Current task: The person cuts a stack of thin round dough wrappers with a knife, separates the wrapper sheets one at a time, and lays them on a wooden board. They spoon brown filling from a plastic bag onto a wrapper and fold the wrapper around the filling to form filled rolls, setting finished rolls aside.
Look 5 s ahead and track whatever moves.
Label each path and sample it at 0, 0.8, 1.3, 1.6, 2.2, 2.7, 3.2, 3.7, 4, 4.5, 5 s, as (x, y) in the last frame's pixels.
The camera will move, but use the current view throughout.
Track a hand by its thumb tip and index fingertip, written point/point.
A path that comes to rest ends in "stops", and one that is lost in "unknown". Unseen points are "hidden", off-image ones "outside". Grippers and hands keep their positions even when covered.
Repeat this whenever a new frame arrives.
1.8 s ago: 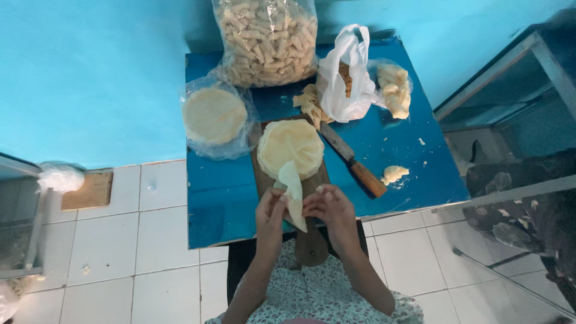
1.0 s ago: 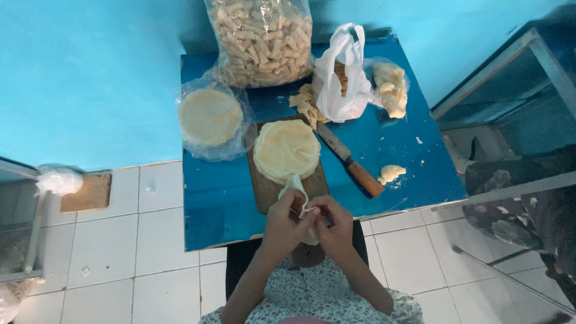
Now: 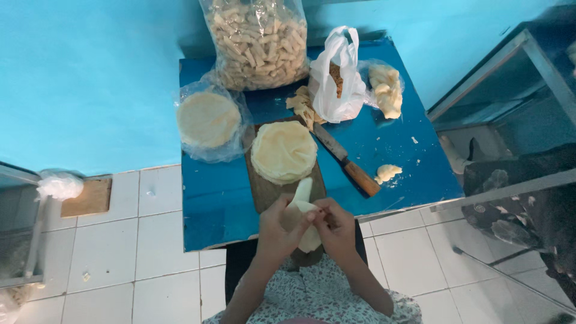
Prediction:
thin round dough wrapper: (301, 209) (247, 213) (221, 192) (228, 189) stops
thin round dough wrapper: (309, 225) (296, 212) (296, 185) (238, 150) (252, 111) (218, 56) (220, 84) (254, 117) (266, 138) (259, 124) (242, 104)
left hand: (307, 214)/(299, 206) (200, 208)/(210, 210) (229, 178)/(220, 177) (234, 158)/(232, 148) (238, 106)/(236, 101) (202, 75)/(199, 63) (213, 120)/(221, 104) (263, 127)/(262, 122) (268, 143)/(262, 139) (252, 104)/(248, 100) (231, 81)/(229, 75)
right hand: (314, 215)/(315, 209) (328, 196)/(335, 198) (303, 160)/(306, 153) (256, 158)/(255, 147) (262, 122)/(271, 112) (246, 71)/(244, 64) (247, 108)/(241, 99) (263, 117)/(248, 91) (283, 141)/(280, 125) (263, 106)/(262, 97) (243, 79)/(238, 61)

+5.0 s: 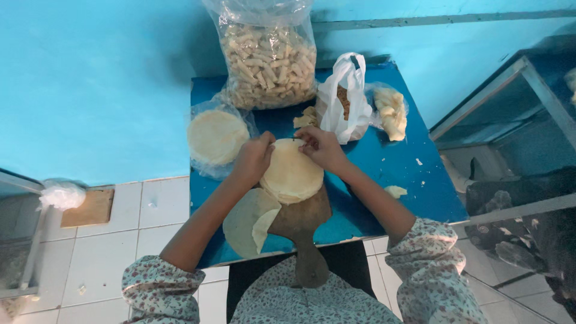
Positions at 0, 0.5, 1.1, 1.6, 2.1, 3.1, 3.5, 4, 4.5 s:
stack of dough wrappers: (292, 174) (292, 174) (292, 174) (292, 174) (292, 174) (283, 173) (284, 175) (294, 179) (308, 210)
thin round dough wrapper: (251, 221) (256, 220) (252, 226) (270, 230) (306, 204) (285, 173) hidden hidden hidden
thin round dough wrapper: (292, 170) (290, 160) (271, 180) (276, 184) (276, 184) hidden hidden hidden hidden
left hand: (278, 143)/(276, 136) (255, 191)/(251, 184) (232, 219)/(223, 217) (254, 250)/(248, 238) (277, 211)/(273, 205) (261, 150)/(245, 136) (271, 159)/(253, 148) (297, 174)/(286, 151) (304, 208)/(298, 186)
right hand: (294, 144)/(290, 126) (292, 188)/(293, 182) (280, 203)/(283, 199) (270, 260)/(261, 221) (317, 212)/(312, 191) (270, 150)/(269, 119) (269, 162)/(270, 123) (294, 170)/(294, 146) (308, 205)/(296, 189)

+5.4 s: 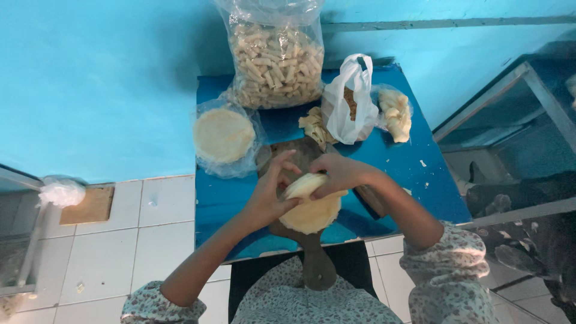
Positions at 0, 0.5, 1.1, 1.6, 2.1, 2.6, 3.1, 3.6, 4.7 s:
stack of dough wrappers: (311, 202) (299, 206) (277, 172) (288, 165) (295, 186) (295, 186) (295, 186) (295, 186) (239, 151)
knife with wooden handle: (362, 192) (362, 192) (362, 192) (362, 192) (337, 159) (317, 184) (290, 180) (263, 172) (249, 156)
wooden cutting board with handle: (301, 201) (301, 201) (301, 201) (301, 201) (301, 201) (295, 191) (277, 180) stops
left hand: (300, 203)/(293, 153) (282, 213)/(281, 193) (259, 175)/(253, 150) (289, 194)/(286, 160) (282, 201)/(270, 151) (287, 212)/(267, 171) (281, 194)/(265, 168) (254, 180)/(244, 162) (243, 165)/(229, 144)
right hand: (312, 201)/(310, 182) (305, 204)/(300, 185) (283, 164)/(285, 130) (312, 158)/(315, 150) (335, 169)/(341, 148) (317, 193)/(318, 175) (294, 193)/(288, 169) (267, 182)/(260, 160) (251, 166)/(245, 146)

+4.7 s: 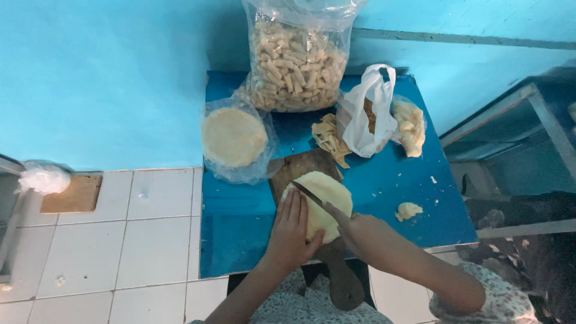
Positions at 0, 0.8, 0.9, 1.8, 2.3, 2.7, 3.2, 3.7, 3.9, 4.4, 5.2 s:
knife with wooden handle: (333, 214) (341, 217) (344, 220) (345, 224) (347, 229) (346, 221) (361, 226) (360, 228) (360, 229) (364, 233) (360, 234)
left hand: (324, 228)/(302, 192) (328, 228)/(306, 195) (328, 229)/(307, 196) (327, 230)/(308, 199) (330, 231)/(312, 201) (332, 222)/(313, 190) (326, 226)/(307, 196) (326, 225)/(317, 206) stops
right hand: (342, 234)/(328, 199) (346, 235)/(334, 205) (351, 240)/(336, 208) (359, 247)/(342, 216) (367, 252)/(345, 221) (361, 243)/(340, 214) (380, 250)/(354, 217) (377, 251)/(353, 220) (374, 250)/(354, 220) (373, 253)/(359, 224) (364, 252)/(355, 224)

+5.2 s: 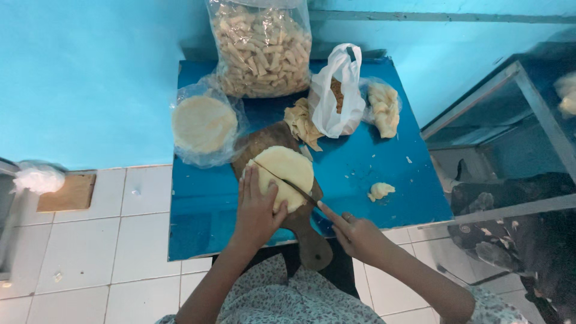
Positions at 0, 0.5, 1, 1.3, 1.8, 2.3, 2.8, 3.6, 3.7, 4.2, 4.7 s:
stack of dough wrappers: (280, 179) (281, 180) (281, 177) (278, 178) (278, 180) (279, 197) (265, 198) (248, 185) (240, 185) (294, 182) (266, 179)
half-round stack of dough wrappers: hidden hidden hidden hidden hidden (314, 182) (330, 179) (377, 176) (389, 172) (378, 186) (331, 181)
knife with wooden handle: (322, 208) (361, 235) (340, 184) (330, 187) stops
left hand: (286, 200)/(275, 182) (286, 199)/(274, 178) (272, 177)/(246, 157) (273, 175)/(251, 149) (275, 177)/(268, 165) (280, 199)/(271, 186) (252, 194)/(249, 185) (226, 177)/(224, 166) (218, 174)/(218, 161) (277, 152)/(277, 147) (247, 165)/(231, 142)
right hand: (335, 231)/(323, 201) (382, 264)/(365, 230) (336, 199)/(346, 184) (275, 173)/(258, 132) (279, 183)/(272, 160) (315, 188)/(300, 177) (336, 181)/(341, 165) (393, 166)/(387, 149) (407, 162)/(402, 145) (382, 182)/(384, 167) (331, 185)/(333, 163)

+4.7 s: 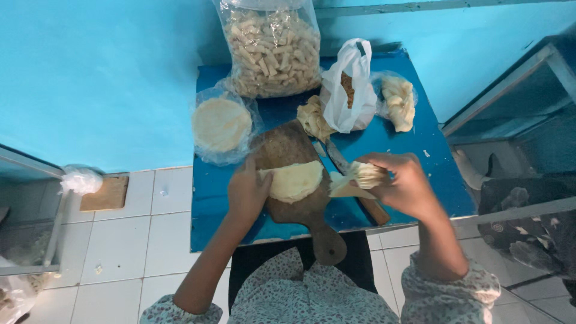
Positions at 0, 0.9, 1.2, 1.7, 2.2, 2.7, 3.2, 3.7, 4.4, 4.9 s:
stack of dough wrappers: (293, 181) (295, 178) (296, 181) (300, 190) (306, 195) (295, 175) (294, 172) stops
half-round stack of dough wrappers: (357, 181) (295, 176) (296, 178) (300, 190) (306, 198) (295, 174) (294, 171) stops
knife with wooden handle: (356, 185) (356, 185) (356, 185) (356, 185) (356, 185) (356, 185) (353, 182) (345, 193) (307, 191) (308, 191)
left hand: (275, 169)/(259, 148) (285, 169)/(281, 159) (282, 174)/(269, 151) (299, 203)/(289, 176) (289, 204)/(289, 187) (288, 177)/(278, 160) (309, 207)/(307, 170) (305, 203)/(292, 172) stops
right hand: (358, 185)/(359, 163) (289, 156)/(294, 147) (294, 165)/(297, 143) (304, 202)/(294, 172) (325, 204)/(319, 182) (292, 172)/(286, 152) (349, 197)/(363, 165) (347, 209)/(348, 183) (321, 217)/(314, 181) (322, 219)/(313, 181)

